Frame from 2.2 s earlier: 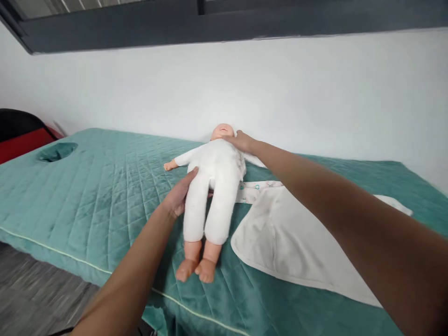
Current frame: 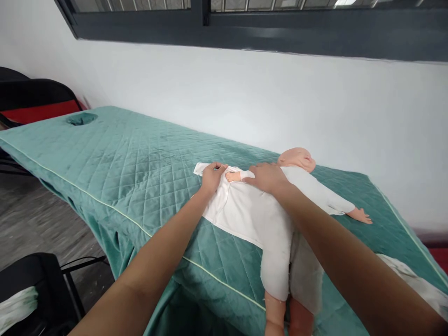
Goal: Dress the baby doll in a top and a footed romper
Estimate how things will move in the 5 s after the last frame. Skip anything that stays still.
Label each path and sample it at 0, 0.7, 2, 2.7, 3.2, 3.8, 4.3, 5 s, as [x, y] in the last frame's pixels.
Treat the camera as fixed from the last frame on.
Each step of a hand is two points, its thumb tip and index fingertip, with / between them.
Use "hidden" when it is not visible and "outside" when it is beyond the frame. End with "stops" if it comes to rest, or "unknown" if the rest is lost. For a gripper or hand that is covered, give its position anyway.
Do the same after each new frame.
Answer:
baby doll with white cloth body: [286, 207] [290, 199] [282, 200] [274, 193] [284, 199] [284, 194] stops
white printed long-sleeved baby top: [252, 210] [251, 206] [271, 203] [264, 198] [272, 192] [258, 193] [260, 193] [267, 194]
left hand: [226, 165]/[225, 169] [233, 171]/[230, 173] [273, 175]/[279, 177] [240, 181]/[233, 175] [290, 204]/[273, 206] [266, 162]/[262, 161] [277, 161]/[284, 163] [260, 225]/[264, 226]
right hand: [243, 177]/[250, 175] [325, 177]/[329, 172] [294, 196]/[292, 179] stops

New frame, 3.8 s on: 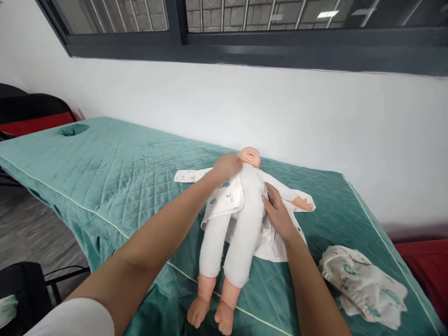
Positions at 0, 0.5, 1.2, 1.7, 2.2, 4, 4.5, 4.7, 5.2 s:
baby doll with white cloth body: [246, 191] [247, 192] [245, 193] [248, 193] [243, 204] [237, 186] [238, 192] stops
white printed long-sleeved baby top: [237, 193] [237, 193] [236, 193] [241, 190] [239, 182] [259, 200] [255, 194] [247, 193] [240, 192]
left hand: [241, 164]/[238, 163] [249, 162]/[255, 164] [224, 221]/[228, 221] [247, 193]/[249, 185] [283, 190]/[291, 187] [284, 196]/[276, 194] unknown
right hand: [262, 194]/[263, 181] [262, 195]/[264, 182] [262, 195]/[263, 182] [262, 195]/[263, 182] [261, 195]/[258, 186] [330, 184]/[329, 194] [275, 203]/[269, 179] [271, 209]/[265, 180] [273, 218]/[263, 190]

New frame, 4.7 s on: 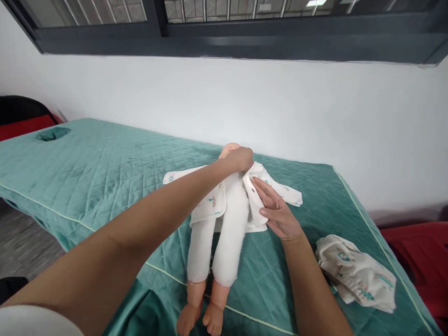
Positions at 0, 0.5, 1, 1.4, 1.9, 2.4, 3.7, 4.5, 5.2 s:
baby doll with white cloth body: [230, 191] [230, 191] [230, 191] [230, 191] [230, 191] [230, 191] [230, 191] [236, 181] [238, 182]
white printed long-sleeved baby top: [238, 191] [230, 191] [229, 190] [228, 192] [226, 192] [226, 193] [222, 191] [238, 181] [240, 181]
left hand: [248, 165]/[251, 165] [239, 163]/[248, 166] [212, 163]/[219, 163] [194, 215]/[199, 205] [194, 226]/[200, 206] [194, 222]/[198, 212] [186, 217]/[184, 225] [218, 162]/[225, 165] [180, 156]/[182, 154]
right hand: [259, 208]/[254, 178] [261, 217]/[251, 188] [274, 208]/[265, 188] [254, 194]/[259, 188] [249, 216]/[255, 215] [244, 234]/[251, 214] [240, 226]/[237, 211] [259, 170]/[251, 168] [303, 181]/[294, 174]

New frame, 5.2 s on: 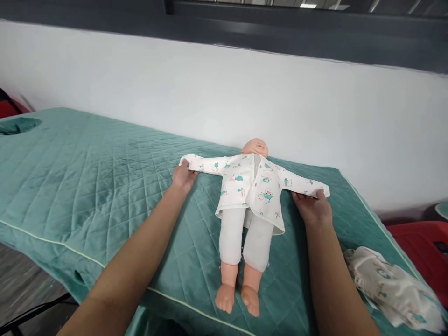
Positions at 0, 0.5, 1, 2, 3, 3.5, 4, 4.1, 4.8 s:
white printed long-sleeved baby top: [252, 187] [252, 188] [253, 187] [257, 196] [253, 208] [261, 242] hidden hidden hidden
white printed baby romper pants: [392, 287] [392, 287] [392, 287] [392, 287] [392, 287] [392, 287] [373, 278] [379, 282] outside
left hand: [187, 159]/[189, 157] [186, 160]/[185, 156] [221, 186]/[223, 176] [221, 210]/[228, 189] [222, 186]/[223, 191] [197, 195]/[194, 208] [202, 212]/[197, 226] [206, 216]/[198, 230] unknown
right hand: [321, 188]/[312, 180] [325, 192]/[322, 186] [276, 212]/[286, 194] [291, 225]/[290, 211] [291, 219]/[286, 224] [315, 233]/[310, 237] [371, 295]/[372, 275] [384, 302]/[382, 282] unknown

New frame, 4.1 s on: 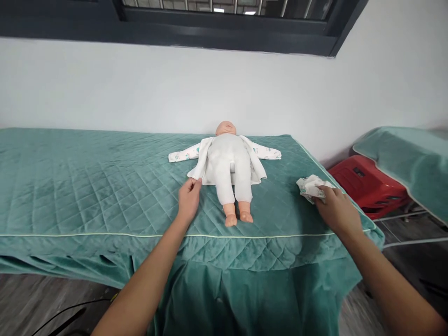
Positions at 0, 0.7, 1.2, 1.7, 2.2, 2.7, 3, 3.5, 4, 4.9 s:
white printed baby romper pants: [314, 189] [259, 183] [250, 173] [247, 186] [242, 195] [228, 181] [235, 181] [238, 179] [238, 188] [236, 217]
left hand: [200, 178]/[197, 190] [273, 175]/[272, 129] [266, 112]/[232, 100] [232, 105]/[215, 104] [251, 133]/[239, 147] [230, 137]/[222, 157] [245, 168]/[233, 169] [240, 156]/[242, 148] [239, 165]/[245, 164] [252, 202]/[251, 200]
right hand: [314, 195]/[314, 187] [266, 137]/[265, 114] [258, 123]/[275, 118] [308, 32]/[316, 99] [258, 121]/[247, 144] [236, 177]/[232, 177] [262, 125]/[243, 135] [252, 143]/[237, 150] [242, 151]/[235, 153] [248, 204]/[245, 201]

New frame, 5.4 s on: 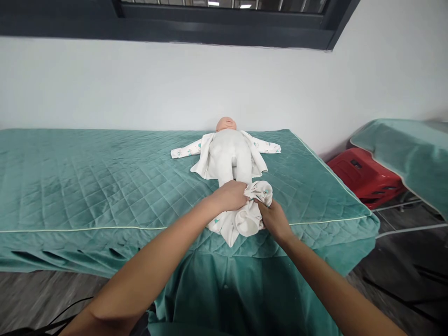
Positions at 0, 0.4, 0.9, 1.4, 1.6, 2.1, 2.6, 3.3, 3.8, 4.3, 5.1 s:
white printed baby romper pants: [243, 213] [246, 207] [239, 188] [231, 185] [231, 183] [232, 182] [231, 187] [235, 186] [235, 182] [235, 183] [240, 194]
left hand: [249, 197]/[248, 198] [262, 196]/[262, 189] [243, 174]/[245, 168] [233, 165]/[230, 160] [225, 166]/[225, 161] [227, 176]/[230, 174] [223, 163]/[227, 166] [221, 163]/[224, 166] [227, 178]/[229, 173] [224, 171]/[225, 172] [234, 195]/[233, 200]
right hand: [253, 198]/[251, 195] [257, 191]/[252, 189] [258, 173]/[255, 170] [252, 168]/[254, 162] [231, 166]/[230, 163] [233, 158]/[239, 160] [229, 178]/[226, 176] [228, 181]/[224, 176] [227, 163]/[227, 161] [229, 176]/[222, 172] [233, 182]/[232, 183]

